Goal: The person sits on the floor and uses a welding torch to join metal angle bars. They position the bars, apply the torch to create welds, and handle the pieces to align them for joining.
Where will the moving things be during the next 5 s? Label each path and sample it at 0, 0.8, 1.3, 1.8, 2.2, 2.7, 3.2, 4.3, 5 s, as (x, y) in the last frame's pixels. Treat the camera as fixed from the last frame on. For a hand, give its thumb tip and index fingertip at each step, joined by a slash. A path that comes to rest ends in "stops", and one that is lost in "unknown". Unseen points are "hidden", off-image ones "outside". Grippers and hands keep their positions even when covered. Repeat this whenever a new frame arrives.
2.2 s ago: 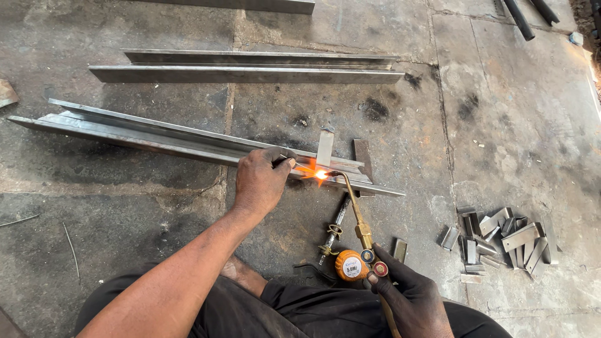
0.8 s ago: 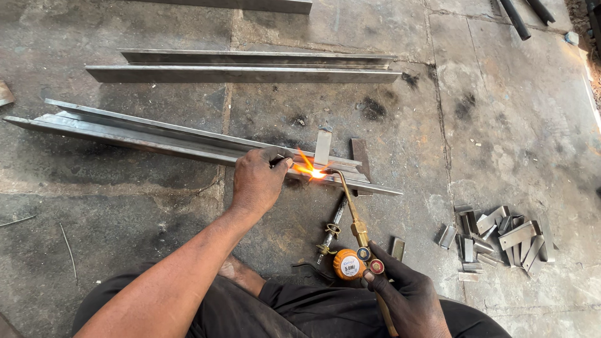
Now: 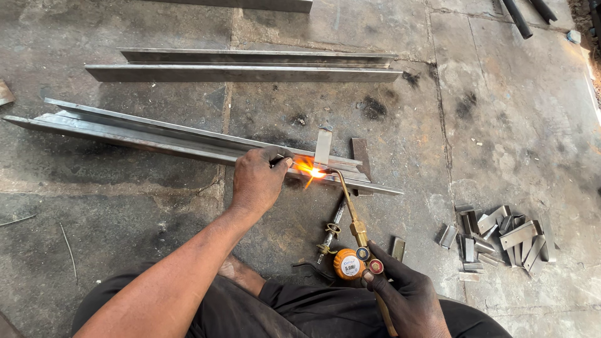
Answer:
brass gas welding torch: (360, 237) (359, 237) (360, 236) (359, 236) (358, 237) (395, 232) (473, 234) (503, 234) (502, 228)
thin filler rod: (296, 163) (297, 163) (297, 163) (296, 164) (296, 163) (283, 128) (228, 108) (216, 118) (340, 151)
steel channel assembly with welded tab: (203, 145) (203, 145) (203, 145) (203, 145) (203, 145) (203, 145) (203, 145) (301, 141) (410, 150)
left hand: (289, 161)/(288, 161) (290, 161)/(287, 161) (289, 161)/(289, 161) (290, 162)/(288, 161) (289, 162)/(288, 162) (279, 132)/(279, 126) (251, 149)/(244, 126) (222, 154)/(221, 133) (326, 189)/(334, 167)
right hand: (365, 273)/(372, 249) (365, 274)/(371, 249) (367, 275)/(373, 249) (365, 273)/(372, 250) (365, 273)/(371, 250) (398, 277)/(408, 245) (466, 281)/(480, 248) (492, 281)/(507, 247) (490, 271)/(498, 235)

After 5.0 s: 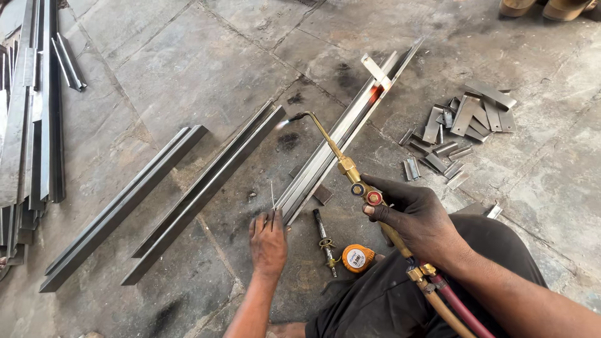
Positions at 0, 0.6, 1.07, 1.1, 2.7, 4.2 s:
brass gas welding torch: (352, 175) (347, 171) (353, 171) (353, 173) (268, 262) (259, 287)
thin filler rod: (272, 195) (292, 195) hidden hidden (275, 246) (249, 263)
steel channel assembly with welded tab: (338, 141) (345, 142) (344, 139) (343, 138) (302, 177) (302, 177)
left hand: (286, 227)/(278, 208) (296, 229)/(292, 211) (273, 243)/(258, 231) (272, 241)/(257, 229) (263, 279)/(263, 283) (256, 290)/(267, 282)
right hand: (366, 212)/(361, 179) (363, 208)/(357, 178) (370, 207)/(366, 178) (371, 209)/(367, 179) (428, 174)/(424, 172) unknown

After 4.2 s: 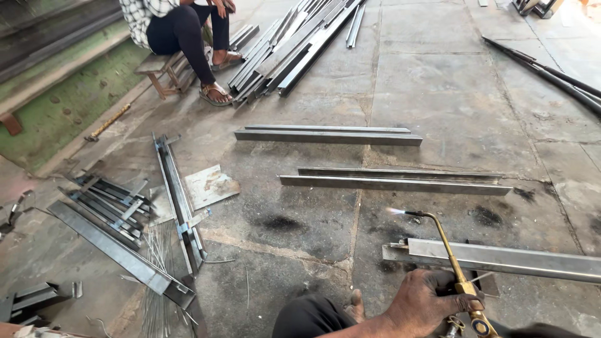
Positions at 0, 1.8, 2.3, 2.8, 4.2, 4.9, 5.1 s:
brass gas welding torch: (470, 302) hidden hidden (590, 320) outside (471, 329) (489, 325)
thin filler rod: (479, 278) (425, 234) (434, 230) (433, 226) hidden hidden hidden
small flat steel plate: hidden (437, 245) (434, 240) (432, 240) (438, 240) (446, 249) (449, 252)
left hand: (478, 303)/(471, 305) (442, 251)/(434, 247) (437, 242)/(430, 235) (435, 233)/(434, 225) (440, 243)/(428, 230) (446, 249)/(446, 244) (448, 250)/(447, 245)

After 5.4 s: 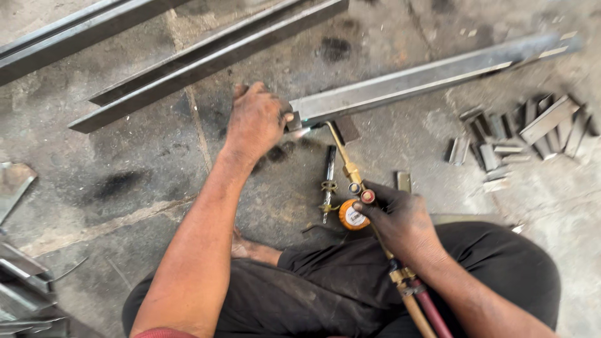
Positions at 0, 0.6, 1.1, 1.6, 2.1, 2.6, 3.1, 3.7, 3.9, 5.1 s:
brass gas welding torch: (354, 177) (327, 203) (351, 170) (347, 169) (346, 169) (346, 167) stops
left hand: (292, 120)/(288, 110) (280, 125)/(279, 116) (281, 115)/(284, 115) (281, 121)/(286, 119) stops
right hand: (358, 205)/(364, 186) (337, 231)/(333, 213) (354, 197)/(357, 179) (350, 195)/(352, 181) (347, 194)/(348, 179) (346, 194)/(349, 179) (349, 191)/(352, 175) (345, 192)/(348, 176) (346, 193)/(349, 179) (346, 191)/(344, 170)

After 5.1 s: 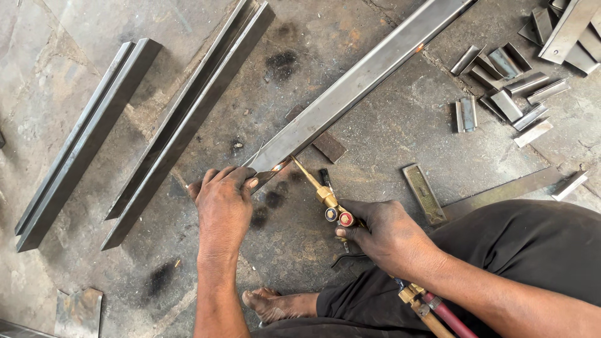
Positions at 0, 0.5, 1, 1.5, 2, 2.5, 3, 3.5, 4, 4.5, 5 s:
brass gas welding torch: (329, 200) (331, 198) (338, 184) (347, 214) (337, 234) (344, 202) (334, 206) stops
thin filler rod: (255, 157) (253, 159) (241, 157) (119, 220) (215, 228) (261, 175) stops
left hand: (252, 181)/(252, 175) (250, 183)/(251, 176) (249, 176)/(243, 165) (136, 253)/(130, 227) (207, 241)/(201, 228) (262, 190)/(257, 181) (272, 191)/(268, 183) stops
right hand: (336, 232)/(331, 206) (336, 227)/(332, 201) (348, 215)/(350, 190) (361, 251)/(365, 220) (360, 274)/(355, 241) (357, 234)/(353, 209) (348, 240)/(346, 210) stops

